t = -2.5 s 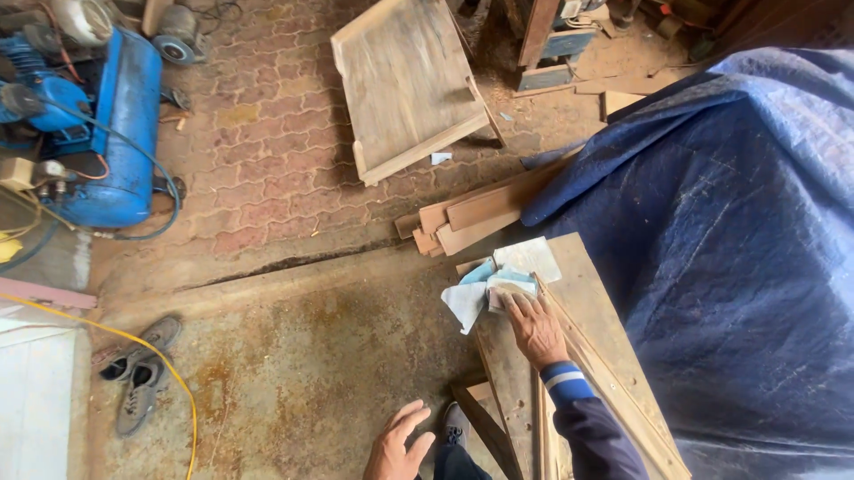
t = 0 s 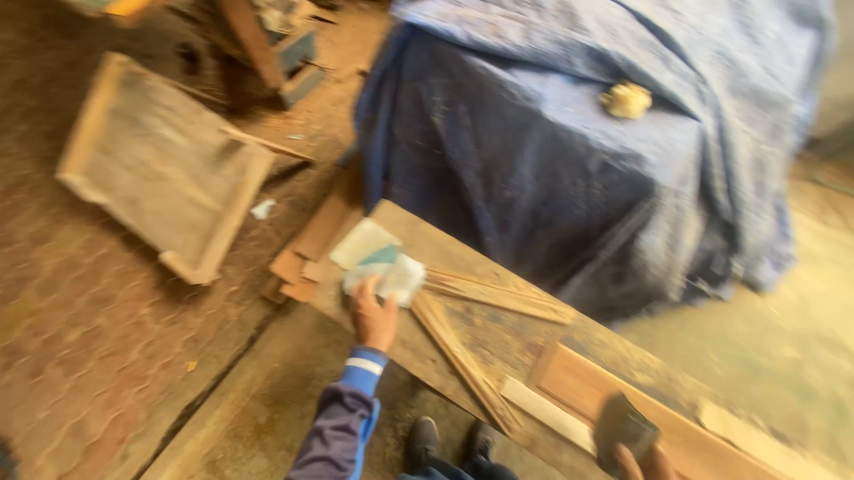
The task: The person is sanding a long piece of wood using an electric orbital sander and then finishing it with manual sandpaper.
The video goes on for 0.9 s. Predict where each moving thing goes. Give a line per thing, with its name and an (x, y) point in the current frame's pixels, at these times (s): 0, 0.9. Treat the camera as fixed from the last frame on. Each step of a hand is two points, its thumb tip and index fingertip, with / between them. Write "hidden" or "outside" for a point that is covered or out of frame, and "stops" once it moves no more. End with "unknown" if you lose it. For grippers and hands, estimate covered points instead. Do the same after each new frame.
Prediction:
folded white and teal sandpaper: (372, 280) (649, 432)
left hand: (395, 293)/(386, 282) (690, 452)/(682, 438)

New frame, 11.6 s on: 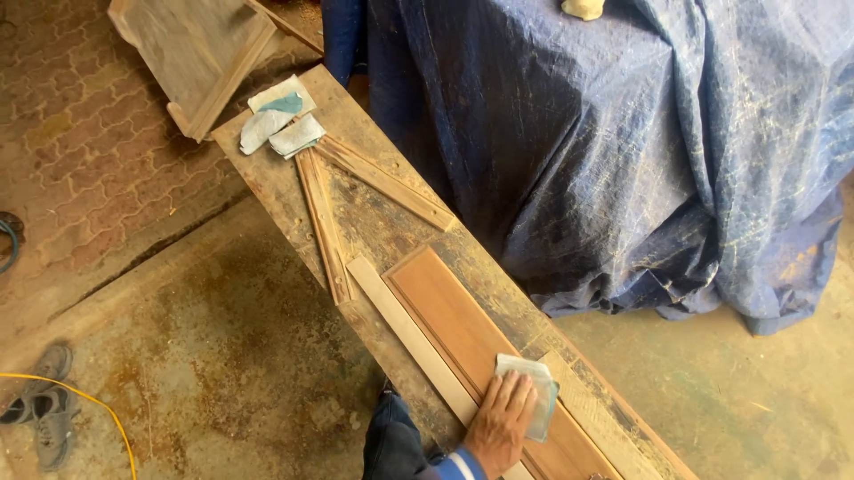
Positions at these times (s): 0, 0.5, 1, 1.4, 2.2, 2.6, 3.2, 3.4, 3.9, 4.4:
dark brown sandpaper piece: hidden hidden (521, 424) (507, 412) (483, 343) outside outside (474, 366) (510, 403) (568, 472)
folded white and teal sandpaper: (526, 391) (504, 373) (407, 260) stops
left hand: (501, 382)/(505, 354) (486, 382)/(496, 355) (413, 288)/(414, 256) (411, 293)/(418, 259) (403, 289)/(416, 258) stops

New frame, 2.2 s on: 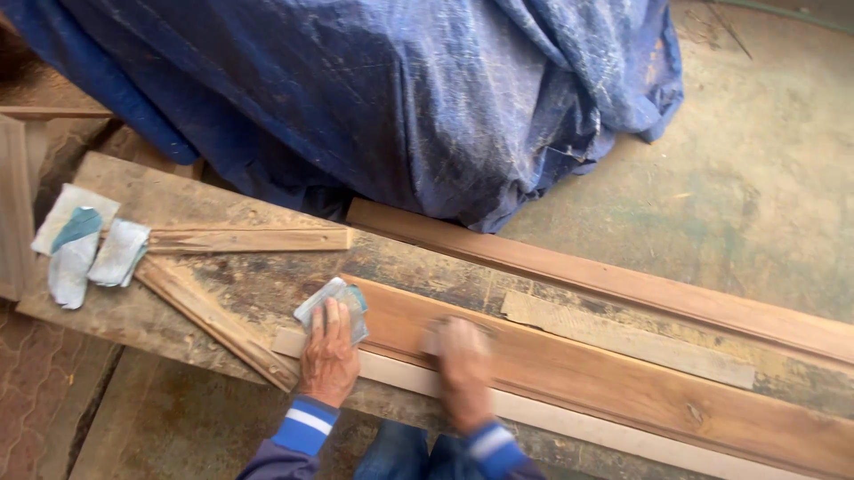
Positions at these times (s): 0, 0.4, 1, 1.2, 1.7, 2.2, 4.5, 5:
dark brown sandpaper piece: (451, 337) (641, 378) (648, 374) (458, 360) (508, 368) (589, 388) hidden hidden
folded white and teal sandpaper: (332, 311) (332, 314) (332, 313) (332, 309) (333, 315) (332, 315) (653, 400) (552, 345)
left hand: (349, 341)/(341, 305) (349, 342)/(340, 307) (349, 342)/(339, 306) (347, 341)/(339, 306) (349, 343)/(340, 309) (347, 345)/(341, 311) (643, 411)/(635, 387) (579, 370)/(566, 351)
right hand: (453, 358)/(451, 327) (614, 378)/(622, 368) (613, 373)/(619, 359) (464, 384)/(467, 357) (504, 388)/(505, 365) (572, 401)/(580, 377) unknown

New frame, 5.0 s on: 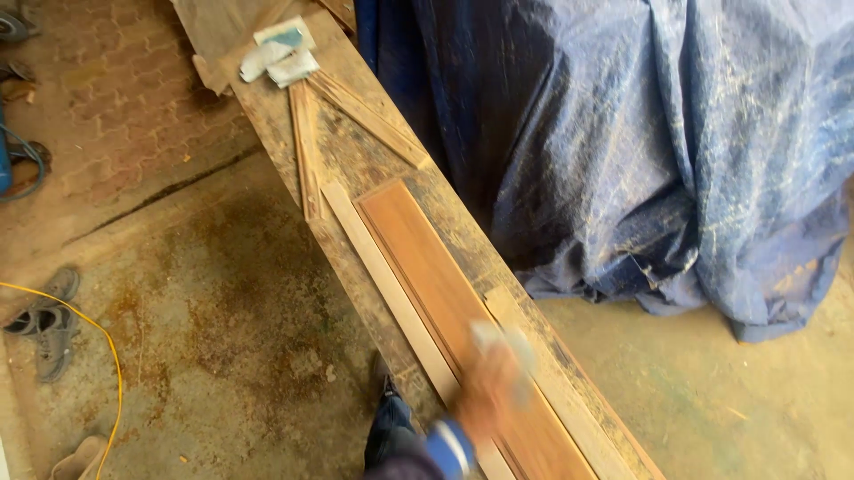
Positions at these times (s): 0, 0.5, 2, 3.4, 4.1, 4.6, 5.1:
dark brown sandpaper piece: hidden (489, 364) hidden (546, 456) (487, 403) (440, 287) (428, 267)
folded white and teal sandpaper: (502, 353) (396, 214) (389, 213) (385, 206) (389, 210) (385, 208) (381, 200)
left hand: (506, 390)/(509, 365) (404, 241)/(401, 210) (396, 234)/(394, 211) (393, 232)/(391, 208) (394, 234)/(394, 207) (392, 230)/(391, 202) (387, 230)/(389, 200)

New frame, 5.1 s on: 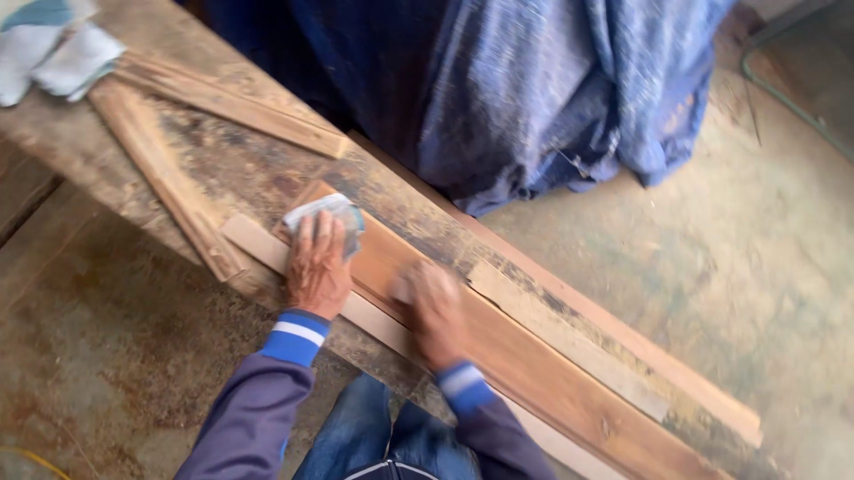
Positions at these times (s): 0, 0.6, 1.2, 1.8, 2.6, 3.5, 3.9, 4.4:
dark brown sandpaper piece: (416, 284) (525, 365) (610, 438) (571, 425) (414, 303) (517, 354) (439, 301) (386, 239)
folded white and teal sandpaper: (326, 224) (327, 225) (330, 224) (329, 228) (330, 227) (328, 229) (337, 255) (271, 204)
left hand: (349, 256)/(336, 220) (347, 254)/(337, 220) (348, 254)/(340, 224) (337, 262)/(341, 228) (329, 267)/(342, 230) (329, 267)/(340, 228) (354, 282)/(343, 246) (292, 220)/(281, 203)
right hand: (420, 309)/(420, 276) (518, 375)/(531, 357) (581, 434)/(593, 413) (544, 408)/(559, 400) (414, 327)/(432, 303) (499, 361)/(515, 342) (438, 323)/(437, 290) (395, 256)/(377, 224)

